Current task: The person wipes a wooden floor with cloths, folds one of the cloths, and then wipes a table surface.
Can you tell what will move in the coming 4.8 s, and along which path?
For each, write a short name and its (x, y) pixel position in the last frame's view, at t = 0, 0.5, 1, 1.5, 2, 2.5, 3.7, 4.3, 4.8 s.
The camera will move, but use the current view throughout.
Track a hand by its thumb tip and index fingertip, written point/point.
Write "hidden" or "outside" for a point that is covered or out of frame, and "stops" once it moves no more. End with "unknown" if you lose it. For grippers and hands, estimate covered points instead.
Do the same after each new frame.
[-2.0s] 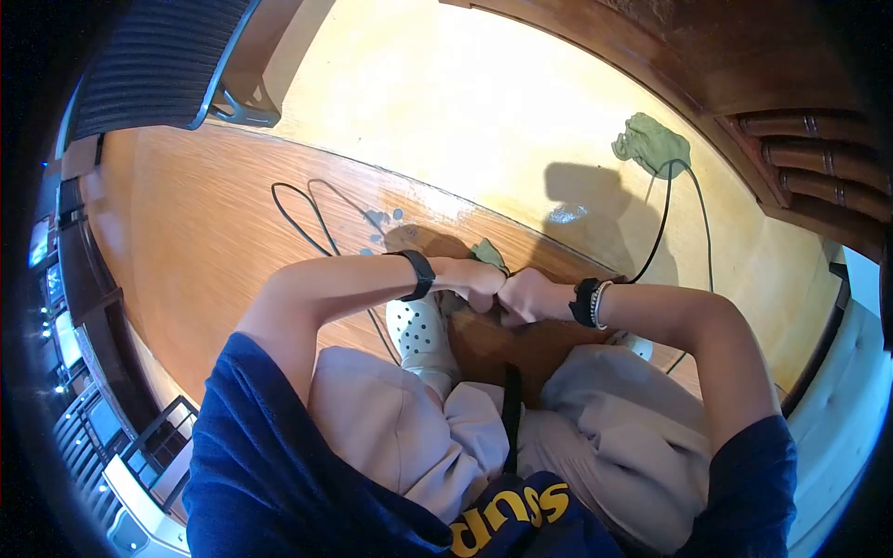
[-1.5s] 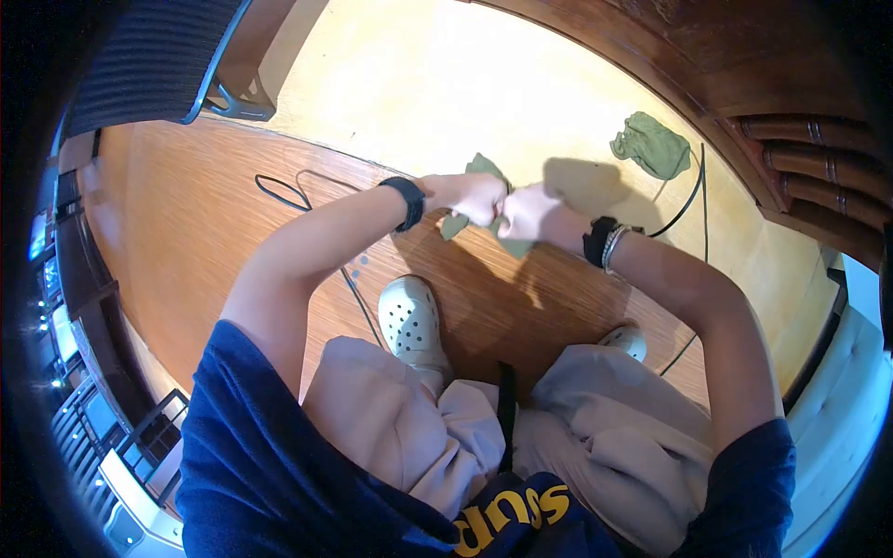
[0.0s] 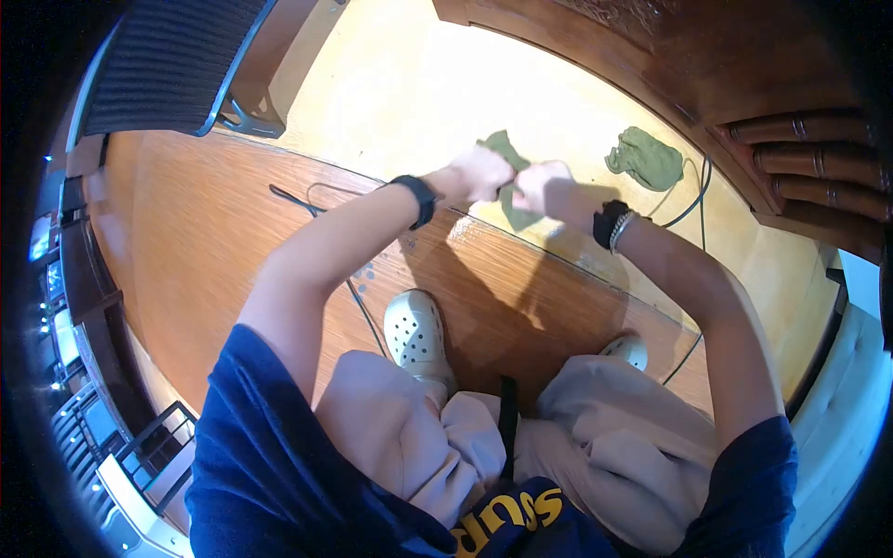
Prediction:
olive green cloth: (511, 174) (520, 144) (522, 142) (520, 138) (517, 102) (463, 227) (429, 205) stops
olive green cloth: (646, 159) (646, 159) (646, 159) (646, 159) (646, 159) (646, 159) (636, 148) (529, 216) (600, 134)
left hand: (488, 189)/(490, 186) (476, 161)/(481, 147) (472, 153)/(475, 143) (479, 155)/(480, 142) (488, 58)/(485, 47) (459, 185)/(445, 185) (514, 131)/(519, 121) (507, 128)/(516, 101) (463, 143)/(479, 119)
right hand: (519, 199)/(535, 202) (534, 193)/(535, 165) (521, 194)/(511, 169) (529, 192)/(512, 169) (590, 126)/(585, 91) (548, 255)/(529, 231) (632, 144)/(664, 134) (510, 257)/(509, 217) (584, 152)/(590, 124)

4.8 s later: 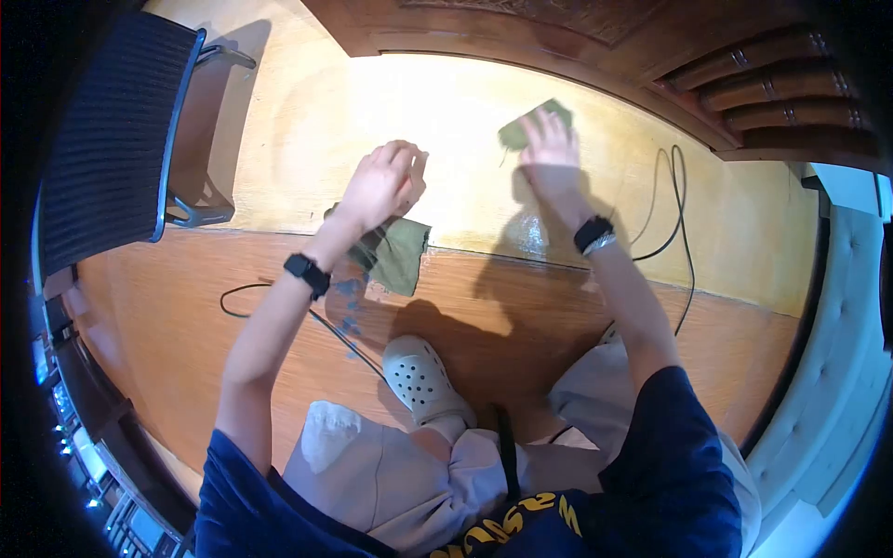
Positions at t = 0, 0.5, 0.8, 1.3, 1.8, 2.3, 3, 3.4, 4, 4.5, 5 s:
olive green cloth: (388, 248) (382, 241) (376, 235) (355, 142) (454, 83) (356, 101) (281, 210) (474, 276) (267, 177) (249, 169) (351, 72)
olive green cloth: (537, 127) (574, 112) (570, 111) stops
left hand: (404, 179)/(413, 149) (393, 242)/(366, 206) (417, 253)/(382, 213) (392, 160)/(376, 121) (494, 109)/(480, 74) (383, 124)/(368, 89) (306, 230)/(293, 200) (478, 332)/(493, 295) (273, 209)/(265, 182) (252, 172)/(236, 162) (375, 75)/(365, 62)
right hand: (527, 148)/(526, 118) (558, 125)/(571, 98) stops

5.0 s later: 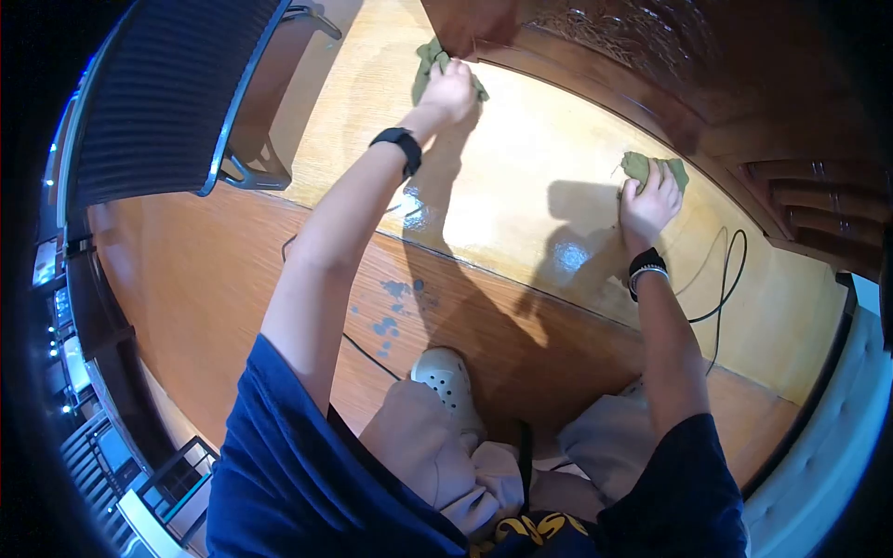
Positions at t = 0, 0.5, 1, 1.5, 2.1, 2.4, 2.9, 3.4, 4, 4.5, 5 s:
olive green cloth: (444, 73) (413, 130) (419, 178) (365, 84) (397, 154) (490, 246) (346, 126) (532, 277) (340, 166) (492, 299) (257, 240)
left hand: (468, 82)/(459, 65) (410, 170)/(414, 150) (427, 224)/(432, 203) (356, 109)/(372, 82) (408, 210)/(414, 192) (472, 296)/(491, 288) (354, 159)/(347, 140) (503, 323)/(520, 315) (350, 198)/(343, 184) (464, 348)/(480, 336) (272, 259)/(260, 251)

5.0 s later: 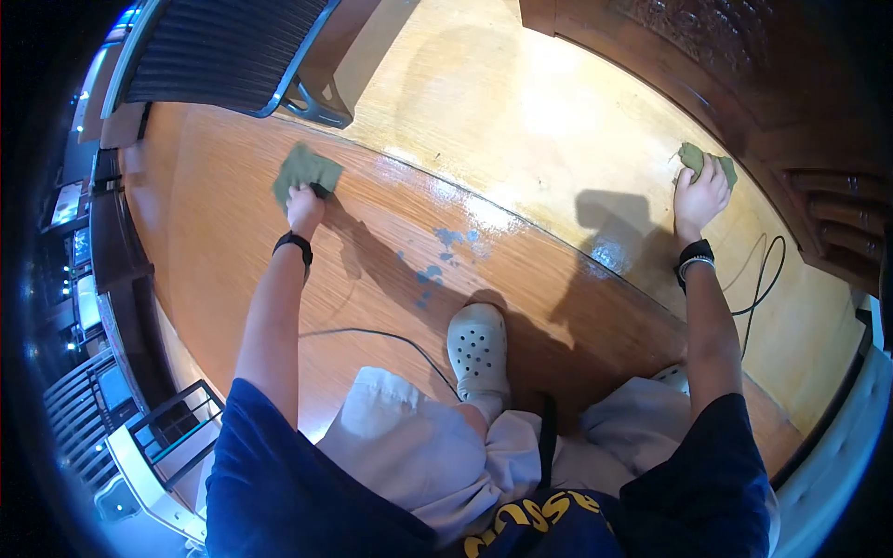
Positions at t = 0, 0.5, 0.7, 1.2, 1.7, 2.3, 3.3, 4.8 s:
olive green cloth: (306, 177) (485, 197) (522, 246) (316, 183) (339, 161) (454, 131) (438, 86) (438, 231)
olive green cloth: (707, 165) (707, 164) (707, 165) (707, 165) (708, 166) (699, 165) (585, 159) (585, 161)
left hand: (318, 198)/(306, 189) (490, 260)/(496, 245) (487, 293)/(497, 279) (314, 189)/(309, 184) (370, 188)/(345, 156) (494, 173)/(479, 130) (475, 105)/(462, 77) (460, 251)/(430, 227)
right hand: (693, 169)/(707, 154) (692, 169)/(706, 154) (693, 169)/(707, 154) (692, 169)/(707, 154) (692, 169)/(706, 154) (682, 174)/(694, 150) (578, 189)/(573, 144) (581, 187)/(575, 149)

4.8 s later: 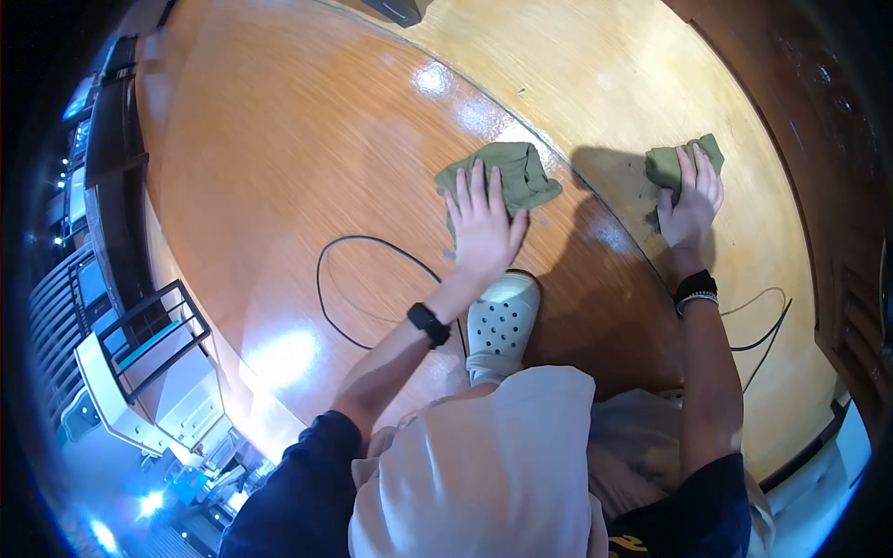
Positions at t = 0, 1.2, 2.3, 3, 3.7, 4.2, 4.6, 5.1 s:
olive green cloth: (500, 179) (394, 230) (397, 147) (457, 108) hidden hidden (467, 51) (500, 109)
left hand: (518, 209)/(492, 172) (406, 262)/(380, 226) (418, 184)/(394, 150) (477, 135)/(454, 91) unknown

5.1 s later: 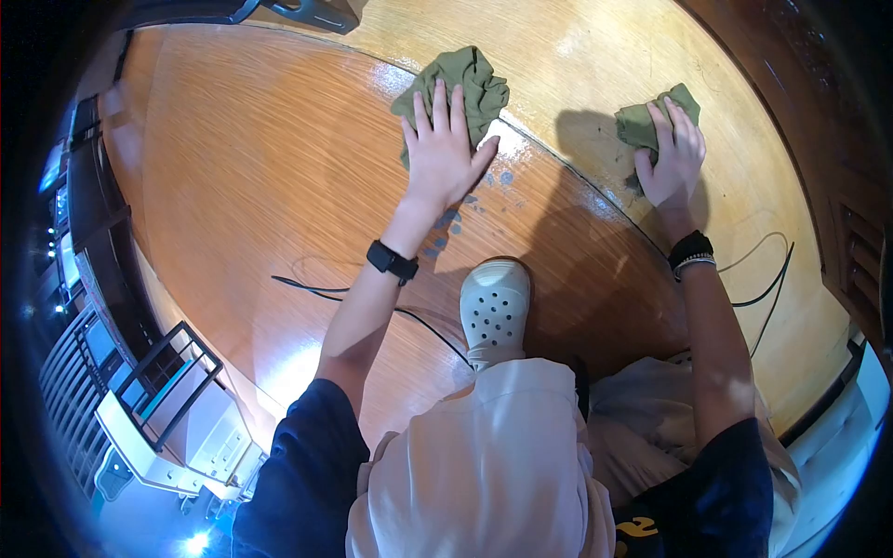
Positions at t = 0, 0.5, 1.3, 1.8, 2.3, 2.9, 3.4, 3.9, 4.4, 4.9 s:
olive green cloth: (452, 98) (488, 144) (490, 76) hidden hidden (489, 72) (506, 128) (528, 88) (544, 72) (545, 172)
left hand: (495, 138)/(454, 88) (520, 202)/(498, 145) (520, 96)/(497, 44) unknown

